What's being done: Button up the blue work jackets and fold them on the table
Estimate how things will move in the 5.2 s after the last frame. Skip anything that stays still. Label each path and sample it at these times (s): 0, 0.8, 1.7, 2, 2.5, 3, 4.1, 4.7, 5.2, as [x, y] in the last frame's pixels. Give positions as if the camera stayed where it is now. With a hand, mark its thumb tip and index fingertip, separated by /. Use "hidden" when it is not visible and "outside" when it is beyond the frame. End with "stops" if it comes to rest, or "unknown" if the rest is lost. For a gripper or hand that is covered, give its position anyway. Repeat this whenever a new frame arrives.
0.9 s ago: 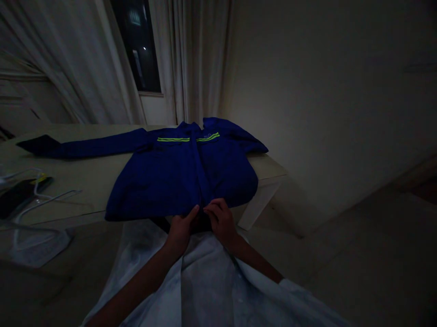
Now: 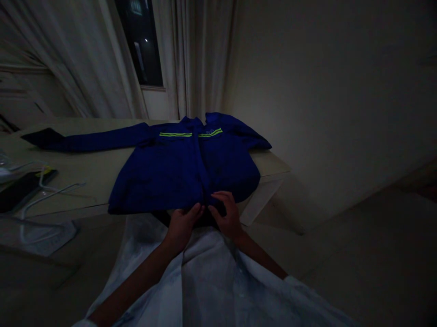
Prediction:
right hand: [212, 205]/[213, 197] [209, 210]/[207, 200] [213, 210]/[208, 206] [213, 210]/[208, 207] [213, 210]/[209, 209] [213, 210]/[210, 209] [209, 209]/[206, 210] stops

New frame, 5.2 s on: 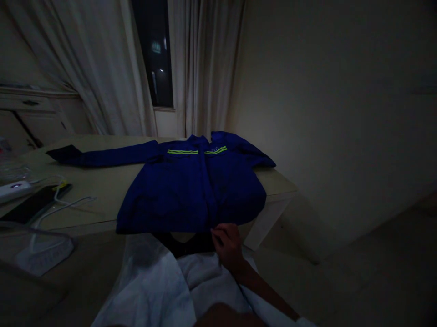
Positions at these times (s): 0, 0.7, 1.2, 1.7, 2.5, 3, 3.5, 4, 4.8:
right hand: [215, 231]/[212, 232] [216, 227]/[213, 222] [214, 229]/[211, 228] [214, 227]/[212, 224] [213, 224]/[209, 223] [213, 221]/[213, 222] [214, 219]/[212, 221] [212, 226]/[212, 227] [209, 179]/[209, 178]

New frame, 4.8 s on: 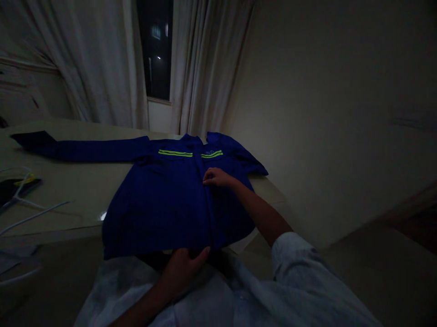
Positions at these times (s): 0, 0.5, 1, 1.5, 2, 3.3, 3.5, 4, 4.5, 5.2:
blue work jacket: [187, 193] [184, 191] [183, 189] [187, 190] [193, 195] [191, 195] [189, 190] [186, 193] [186, 181] [185, 187]
right hand: [204, 185]/[204, 183] [196, 157]/[198, 155] [202, 167]/[203, 165] [210, 237]/[211, 234] [204, 240]/[198, 235] [206, 232]/[202, 222] [207, 193]/[205, 186] [200, 150]/[202, 151] [192, 150]/[189, 149] [192, 152]/[188, 152]

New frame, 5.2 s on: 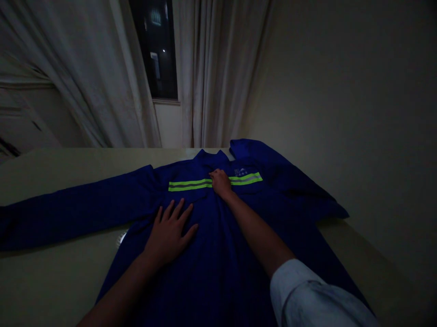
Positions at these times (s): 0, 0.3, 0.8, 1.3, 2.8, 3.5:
blue work jacket: [208, 236] [210, 238] [212, 243] [207, 232] [218, 240] [217, 236]
right hand: [213, 177]/[208, 175] [214, 177]/[208, 174] [214, 178]/[209, 175] [214, 157]/[218, 151] [241, 161]/[234, 158] [287, 170]/[296, 164]

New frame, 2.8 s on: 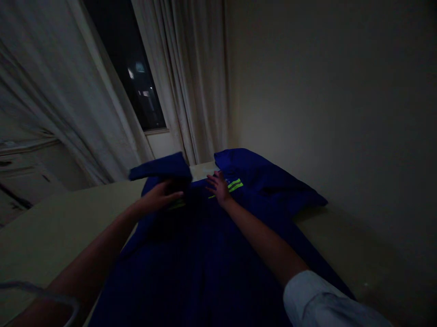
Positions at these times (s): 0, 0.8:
left hand: [178, 191]/[176, 186] [150, 211]/[143, 200]
right hand: [217, 172]/[213, 170] [263, 170]/[270, 163]

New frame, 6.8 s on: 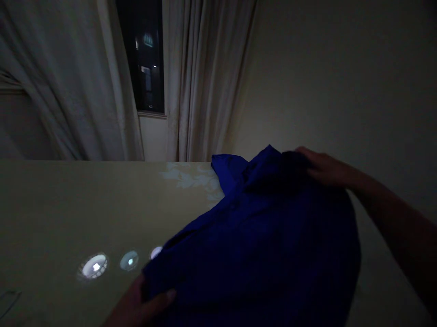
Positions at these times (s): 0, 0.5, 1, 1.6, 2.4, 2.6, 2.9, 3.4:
blue work jacket: [266, 250] [260, 196] [253, 195] [205, 242] [110, 185] [69, 177] [58, 176] [100, 178]
folded blue work jacket: [231, 170] [231, 170] [255, 211] [190, 213] [107, 215] [74, 208] [55, 205] [99, 196]
right hand: [295, 182]/[290, 174] [222, 169]/[227, 169] [272, 197]/[272, 199] [280, 249]/[277, 238] [182, 186]/[185, 178] unknown

